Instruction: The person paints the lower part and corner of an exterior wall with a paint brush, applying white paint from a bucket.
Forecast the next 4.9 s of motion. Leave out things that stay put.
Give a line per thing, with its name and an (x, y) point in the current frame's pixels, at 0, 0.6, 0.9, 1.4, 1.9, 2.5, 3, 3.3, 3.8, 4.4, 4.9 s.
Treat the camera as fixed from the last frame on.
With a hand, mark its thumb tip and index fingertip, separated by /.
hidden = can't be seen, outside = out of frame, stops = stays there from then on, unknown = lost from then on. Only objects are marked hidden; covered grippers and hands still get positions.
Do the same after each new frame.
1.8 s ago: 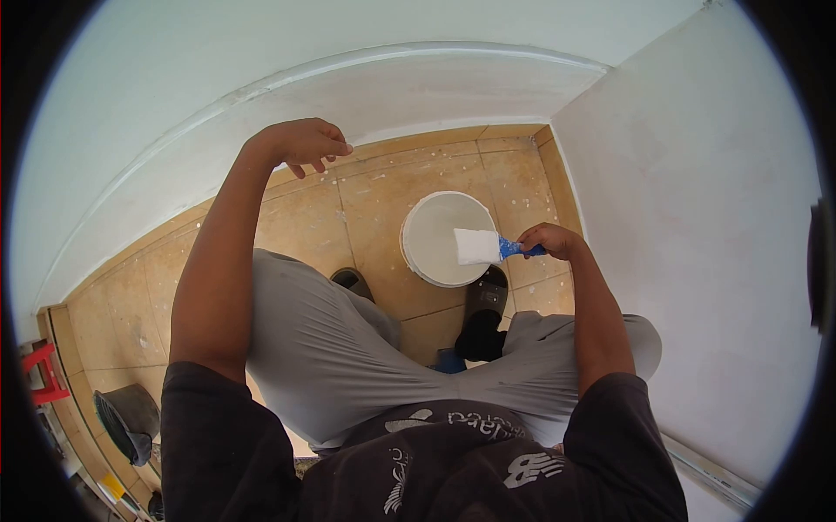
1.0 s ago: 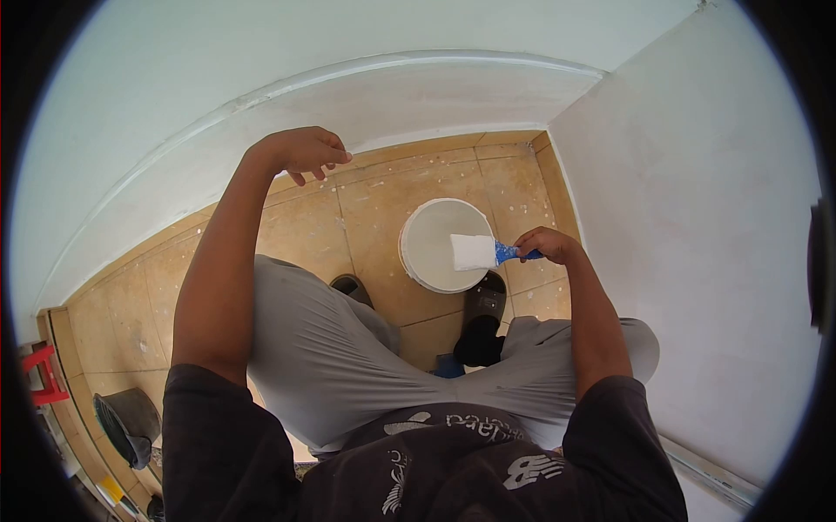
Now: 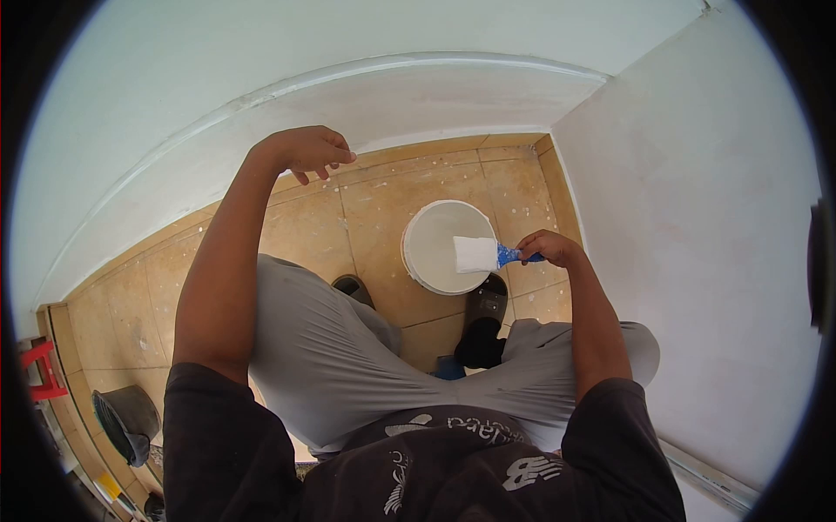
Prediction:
blue-handled paint brush: (499, 254) (499, 255) (498, 254) (503, 244) (509, 243) (504, 247) (504, 248) (505, 248) (502, 243) (453, 134) (547, 138)
right hand: (521, 257)/(515, 256) (522, 256)/(516, 255) (522, 255)/(517, 253) (526, 249)/(520, 245) (532, 245)/(526, 243) (528, 249)/(522, 246) (528, 250)/(522, 248) (529, 250)/(523, 247) (526, 247)/(520, 243) (475, 158)/(477, 152) (549, 160)/(554, 157)

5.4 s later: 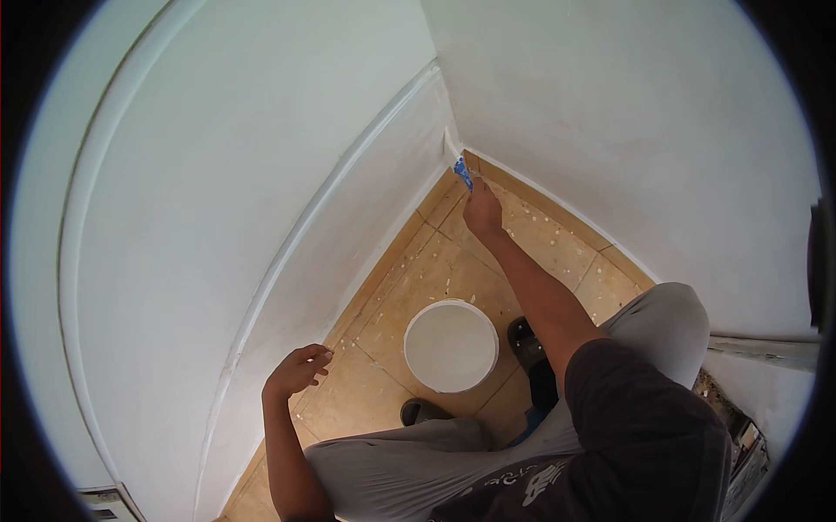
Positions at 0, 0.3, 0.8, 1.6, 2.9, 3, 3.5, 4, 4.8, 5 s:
blue-handled paint brush: (460, 166) (427, 195) (361, 287) (478, 141) (424, 207) (417, 217) (388, 251) (472, 156) (412, 212) (381, 249)
left hand: (330, 356)/(330, 355) (327, 357)/(328, 357) (334, 350)/(333, 351) (334, 350)/(333, 352) (337, 348)/(334, 350) (339, 345)/(336, 348) (331, 351)/(329, 352) (331, 352)/(330, 354) (450, 484)/(439, 472) (435, 507)/(429, 487)
right hand: (472, 194)/(473, 185) (437, 224)/(435, 203) (395, 293)/(378, 285) (495, 165)/(492, 151) (443, 234)/(439, 218) (438, 241)/(431, 227) (420, 258)/(406, 250) (487, 173)/(484, 165) (423, 229)/(420, 225) (389, 265)/(386, 260)

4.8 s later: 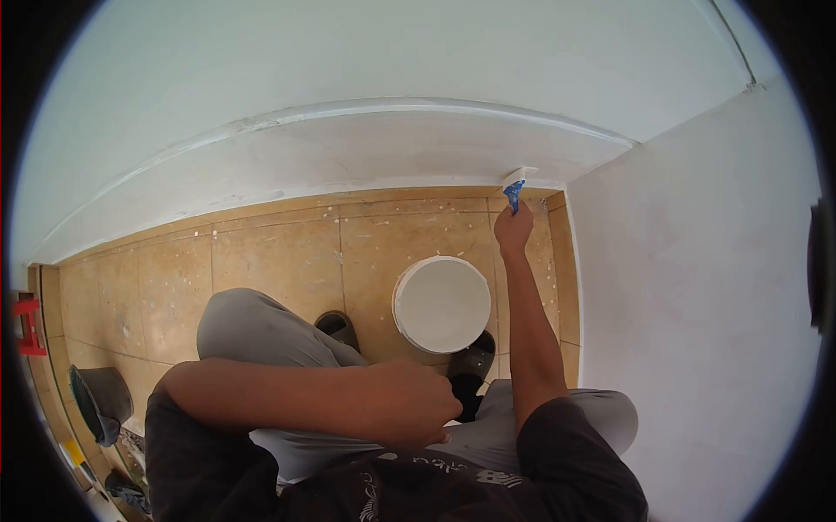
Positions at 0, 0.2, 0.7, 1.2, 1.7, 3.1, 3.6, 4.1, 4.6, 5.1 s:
blue-handled paint brush: (515, 189) (476, 186) (321, 201) (389, 186) (546, 209) (579, 195) (385, 167) (436, 151) (589, 190) (570, 267)
left hand: (442, 437)/(423, 418) (421, 456)/(410, 430) (404, 457)/(395, 431) (396, 418)/(380, 401) (395, 428)/(379, 401) (426, 413)/(410, 392) (445, 439)/(429, 414) (427, 418)/(418, 394) (423, 413)/(411, 390) (422, 387)/(405, 370)
right hand: (509, 207)/(508, 202) (469, 202)/(467, 196) (328, 232)/(329, 211) (400, 220)/(402, 202) (535, 231)/(542, 220) (571, 218)/(576, 208) (380, 213)/(388, 191) (460, 190)/(458, 174) (586, 217)/(588, 207) (606, 276)/(600, 275)

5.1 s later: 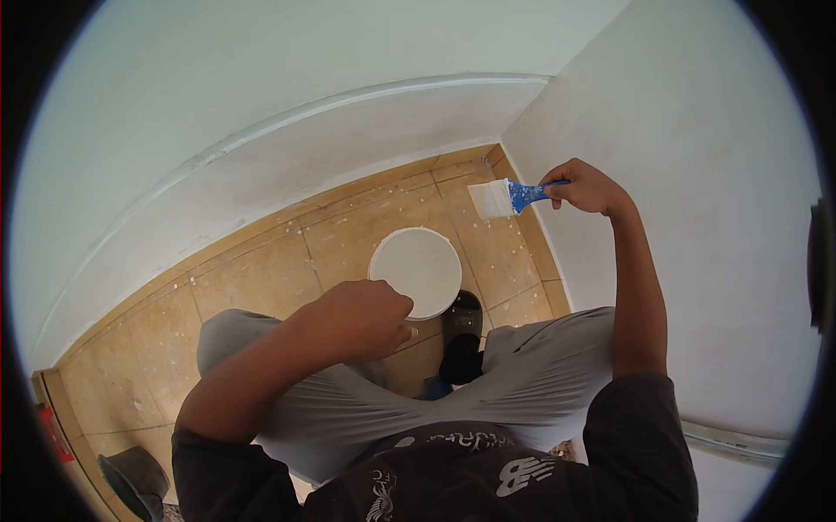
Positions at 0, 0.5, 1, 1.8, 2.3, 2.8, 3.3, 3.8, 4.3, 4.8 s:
blue-handled paint brush: (515, 197) (417, 272) (426, 255) (460, 254) (466, 262) (470, 253) (467, 256) (470, 252) (463, 195) (465, 155)
left hand: (408, 333)/(390, 326) (305, 207)/(290, 218) (314, 211)/(300, 221) stops
right hand: (550, 193)/(545, 196) (434, 271)/(429, 262) (437, 245)/(437, 240) (479, 219)/(482, 224) (473, 222)/(480, 230) (488, 215)/(490, 220) (483, 227)/(484, 232) (479, 226)/(481, 232) (487, 181)/(485, 187) (493, 149)/(504, 152)

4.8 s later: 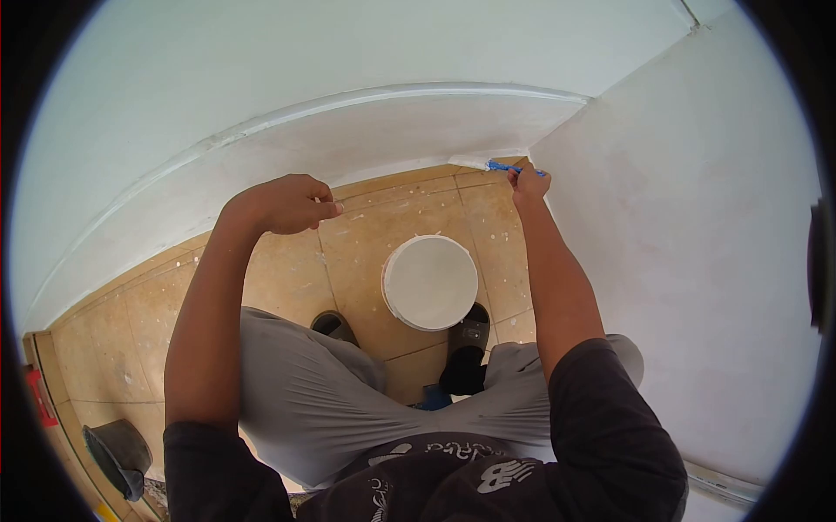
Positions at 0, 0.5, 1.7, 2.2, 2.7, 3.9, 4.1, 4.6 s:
blue-handled paint brush: (494, 166) (497, 152) (434, 156) (260, 205) (318, 182) (539, 147) (538, 148) (507, 151)
left hand: (340, 208)/(321, 219) (353, 204)/(334, 212) (450, 381)/(436, 367) (385, 417)/(386, 411) (367, 401)/(365, 397) (407, 358)/(409, 353) stops
right hand: (523, 163)/(534, 168) (525, 145)/(533, 148) (453, 147)/(458, 150) (256, 198)/(263, 197) (333, 164)/(340, 167) (552, 146)/(554, 149) (543, 147)/(547, 149) (521, 152)/(525, 157)

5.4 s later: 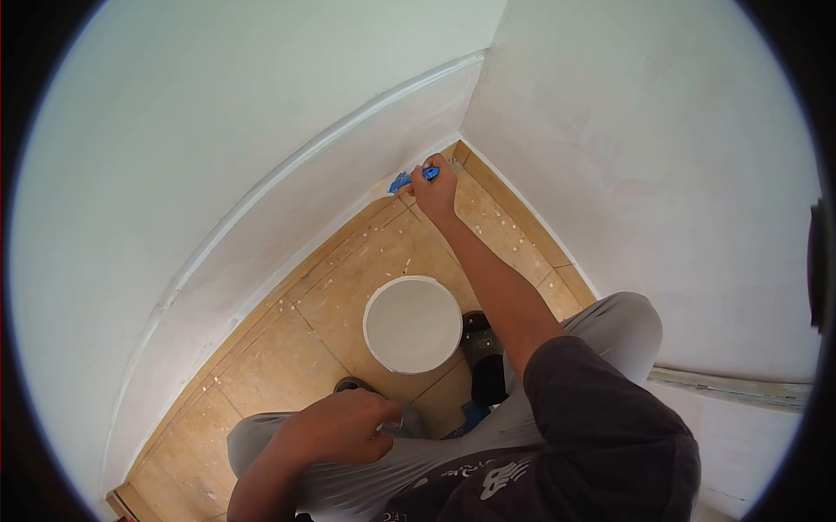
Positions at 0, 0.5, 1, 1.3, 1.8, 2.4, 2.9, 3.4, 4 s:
blue-handled paint brush: (401, 183) (467, 132) (437, 154) (395, 193) (295, 304) (451, 303) (424, 322) (418, 325) (430, 315)
left hand: (383, 439)/(391, 429) (378, 434)/(389, 421) (378, 440)/(390, 426) (384, 431)/(392, 419) (413, 446)/(419, 434) (312, 392)/(317, 375) (237, 368)/(241, 361) (251, 339)/(259, 327) (254, 347)/(258, 347)
right hand: (416, 167)/(423, 171) (464, 128)/(467, 124) (442, 162)/(442, 157) (402, 210)/(402, 204) (324, 310)/(317, 305) (469, 260)/(469, 255) (430, 318)/(425, 308) (425, 316)/(420, 311) (441, 303)/(436, 297)

